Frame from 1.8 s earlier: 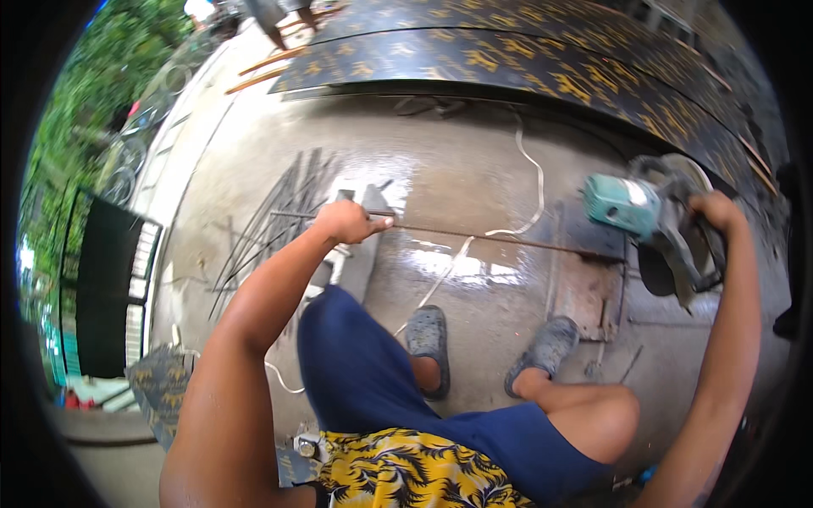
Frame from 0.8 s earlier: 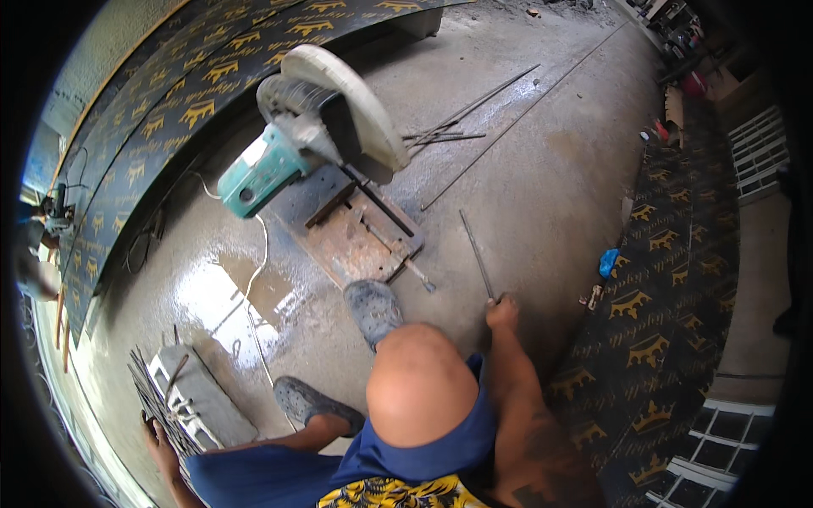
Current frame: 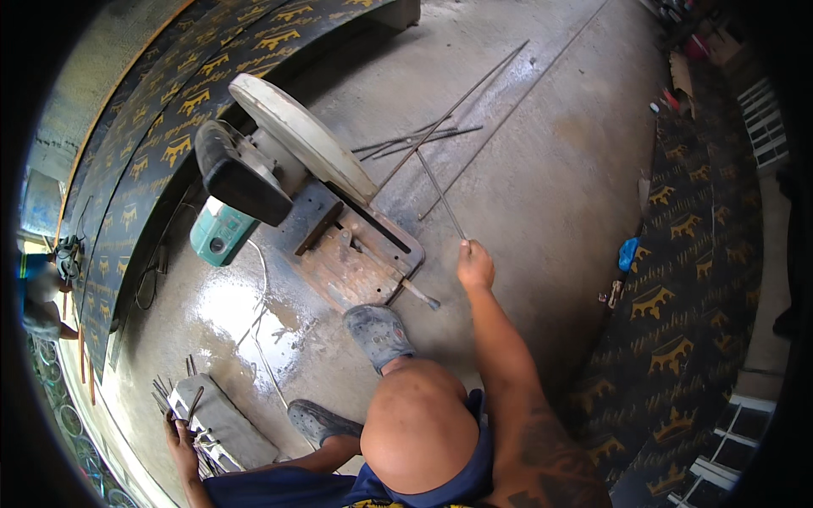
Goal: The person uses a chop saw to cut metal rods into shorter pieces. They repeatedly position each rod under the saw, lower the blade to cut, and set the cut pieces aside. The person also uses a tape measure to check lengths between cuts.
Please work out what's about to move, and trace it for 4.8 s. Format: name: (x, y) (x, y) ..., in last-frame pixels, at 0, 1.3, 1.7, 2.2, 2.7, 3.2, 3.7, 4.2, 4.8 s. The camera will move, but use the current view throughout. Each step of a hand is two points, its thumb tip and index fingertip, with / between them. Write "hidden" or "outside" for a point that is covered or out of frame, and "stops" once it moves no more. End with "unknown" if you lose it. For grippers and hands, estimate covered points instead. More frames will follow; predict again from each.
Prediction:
chop saw with teal motor: (269, 168) (269, 168) (269, 168) (269, 168) (261, 173) (287, 187) (324, 215) (312, 206) (309, 200)
short metal rod: (441, 197) (474, 270) stops
metal rebar rod: (451, 112) (429, 202) (345, 234) (287, 272) (277, 289) (264, 299) (276, 312) (270, 318) (262, 316)
left hand: (177, 420)/(171, 408) (375, 309)/(345, 301) (286, 311)/(279, 330) (251, 335)/(248, 347) (242, 359)/(238, 366) (239, 360)/(237, 367) (248, 367)/(245, 374) stops
right hand: (465, 244)/(468, 246) (344, 335)/(347, 344) (375, 332)/(370, 342) (253, 92)/(288, 98) (229, 155)/(244, 154) (292, 200)/(309, 151) (359, 236)/(362, 184) (340, 229)/(345, 176) (341, 228)/(349, 170)

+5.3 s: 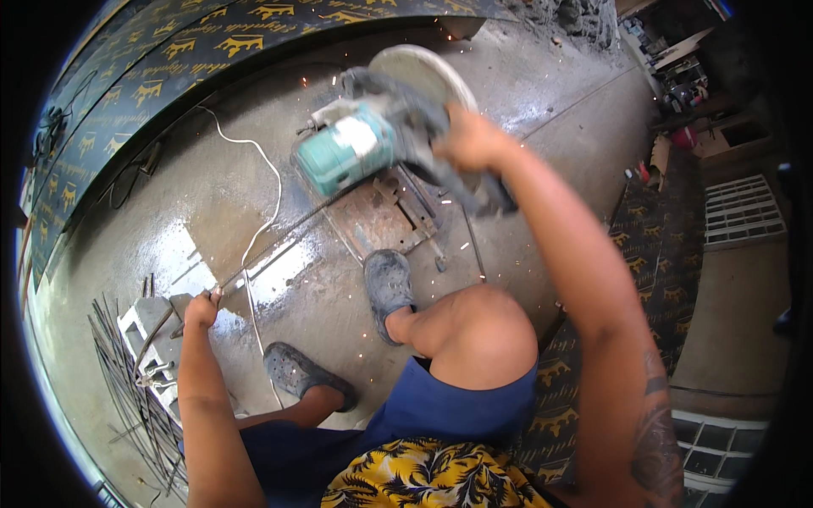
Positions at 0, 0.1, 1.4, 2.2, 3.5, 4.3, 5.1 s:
chop saw with teal motor: (394, 133) (391, 110) (401, 98) stops
metal rebar rod: (282, 239) (280, 236) (125, 397) hidden hidden hidden hidden
long metal rebar rod: (559, 112) (559, 112) (559, 112) (559, 112) (571, 168) (407, 165) (323, 200)
left hand: (218, 290)/(209, 299) (215, 290)/(205, 299) (156, 472)/(167, 484) (117, 401)/(123, 387) (414, 294)/(379, 257) (275, 234)/(258, 250) (220, 280)/(209, 287)
right hand: (436, 150)/(441, 120) (423, 105)/(427, 90) (560, 107)/(582, 79) (466, 288)/(474, 285) (435, 235)/(431, 235) (406, 290)/(392, 287) (426, 56)/(436, 68)

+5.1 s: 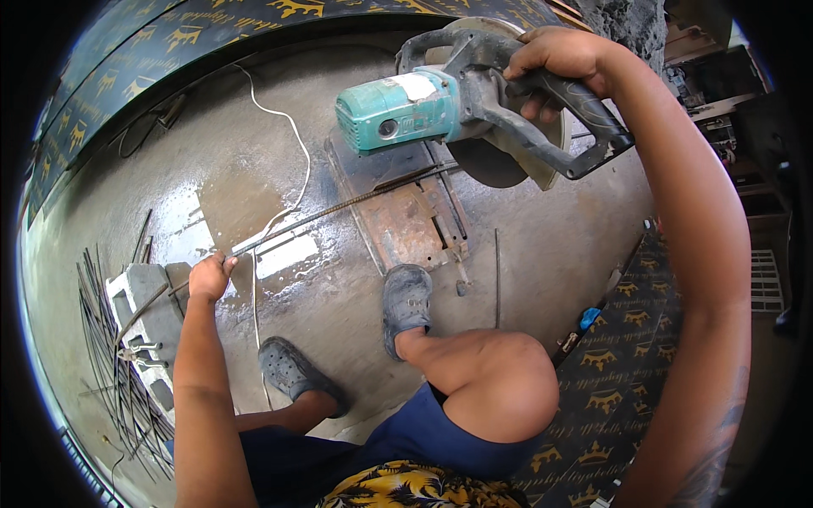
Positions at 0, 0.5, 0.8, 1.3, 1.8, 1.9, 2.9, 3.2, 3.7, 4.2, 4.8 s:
chop saw with teal motor: (464, 104) (465, 106) (461, 137) (452, 157) (453, 163) (452, 164) (446, 168) (468, 110) (470, 103) stops
long metal rebar rod: (368, 196) (357, 200) (340, 206) (323, 212) (313, 217) (311, 216) (288, 227) (292, 221) (181, 282) (86, 315) (165, 398)
left hand: (234, 260)/(220, 265) (213, 271)/(202, 277) (213, 270)/(202, 276) (212, 270)/(201, 275) (211, 268)/(201, 274) (210, 266)/(201, 273) (212, 268)/(201, 273) (195, 265)/(182, 277) (153, 428)/(161, 440) (142, 453)/(149, 457) (154, 415)/(148, 422)
right hand: (505, 67)/(510, 83) (509, 77)/(510, 82) (518, 158)/(522, 128) (507, 204)/(515, 167) (500, 209)/(510, 169) (499, 210)/(512, 169) (487, 221)/(507, 180) (500, 97)/(500, 92) (587, 36)/(587, 11) (560, 255)/(560, 247) (304, 296)/(287, 282)

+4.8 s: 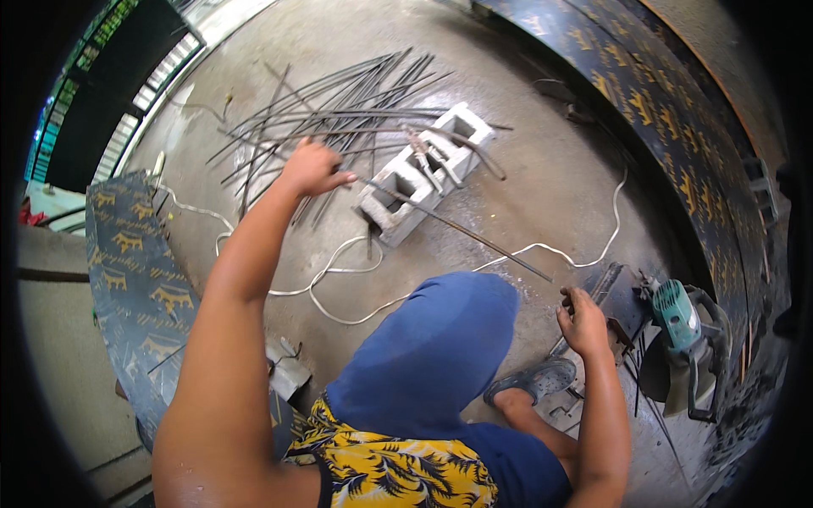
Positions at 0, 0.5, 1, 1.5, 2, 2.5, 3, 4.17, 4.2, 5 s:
long metal rebar rod: (413, 203) (402, 182) (395, 185) (460, 170) (441, 200) (441, 200) (408, 188) (421, 215) stops
tape measure with yellow blade: (262, 364) (262, 364) (265, 350) (524, 229) (502, 243) (521, 313) (506, 283) (515, 286) (517, 285) (536, 292)
left hand: (352, 180)/(331, 170) (313, 232)/(302, 224) (283, 361)/(265, 337) (492, 245)/(511, 188) (493, 234)/(476, 238) (320, 85)/(310, 97) (300, 114)/(306, 127) (310, 136)/(313, 134) (306, 136)/(305, 130) (258, 117)/(260, 115)
right hand: (564, 313)/(566, 296) (555, 344)/(555, 328) (536, 334)/(540, 308) (516, 204)/(499, 195) (478, 252)/(498, 225) (487, 312)/(494, 305) (494, 282)/(498, 286) (500, 285)/(506, 290) (504, 284)/(510, 288) (532, 288)/(536, 290)

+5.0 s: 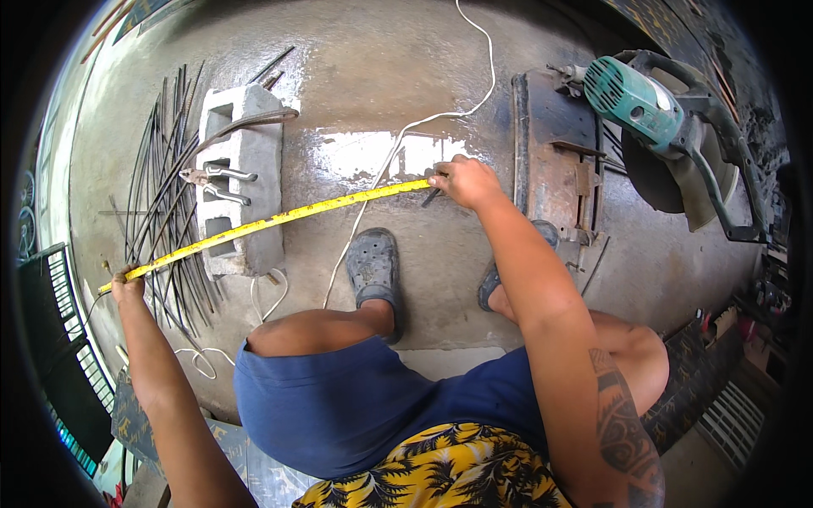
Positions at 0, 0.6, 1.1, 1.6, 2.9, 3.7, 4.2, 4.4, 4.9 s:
long metal rebar rod: (273, 222) (272, 220) (270, 221) (271, 220) (124, 262) (142, 305) stops
tape measure with yellow blade: (441, 180) (439, 177) (437, 177) (442, 205) (473, 222) (336, 227) (287, 343) (282, 404) (290, 418)
left hand: (122, 267)/(122, 265) (124, 265)/(122, 265) (123, 264)/(122, 265) (116, 277)/(126, 267) (113, 349)/(110, 344) (294, 198)/(316, 196) (294, 345)/(292, 326) (287, 403)/(278, 394) (312, 416)/(299, 414)
right hand: (432, 180)/(442, 175) (432, 176)/(442, 171) (433, 176)/(443, 172) (430, 212)/(444, 202) (459, 206)/(457, 214) (331, 238)/(337, 224) (369, 228)/(361, 206) (444, 198)/(439, 175) (473, 212)/(467, 188)

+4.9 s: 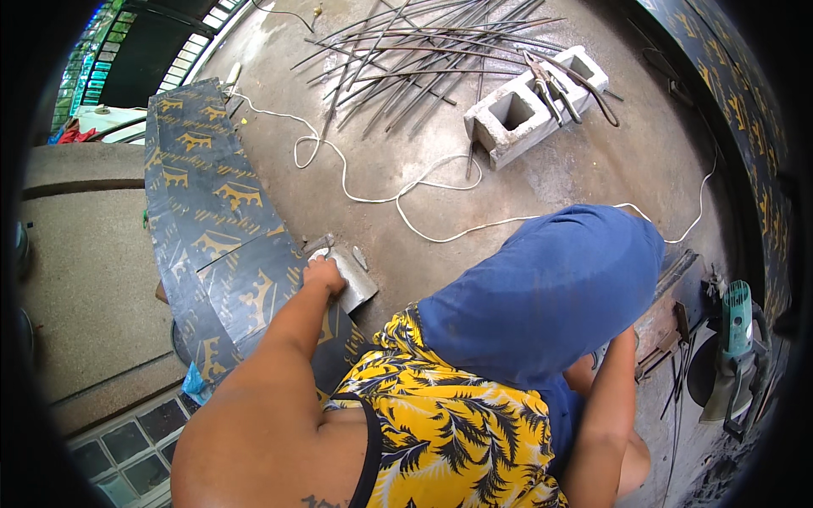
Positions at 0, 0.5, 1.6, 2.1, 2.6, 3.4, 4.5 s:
short metal rod: (620, 403) (620, 403) (620, 403) (620, 403) (620, 403) (616, 401) (658, 387)
left hand: (341, 280)/(329, 267) (489, 157)/(475, 123) (572, 99)/(562, 77) (568, 99)/(559, 77) (583, 104)/(591, 68) (617, 151)/(616, 130) (612, 160)/(615, 136)
right hand: (612, 288)/(619, 273) (620, 293)/(631, 280) (610, 294)/(621, 283) (608, 293)/(619, 283) (612, 353)/(607, 337) (587, 402)/(582, 407) (634, 396)/(625, 392)

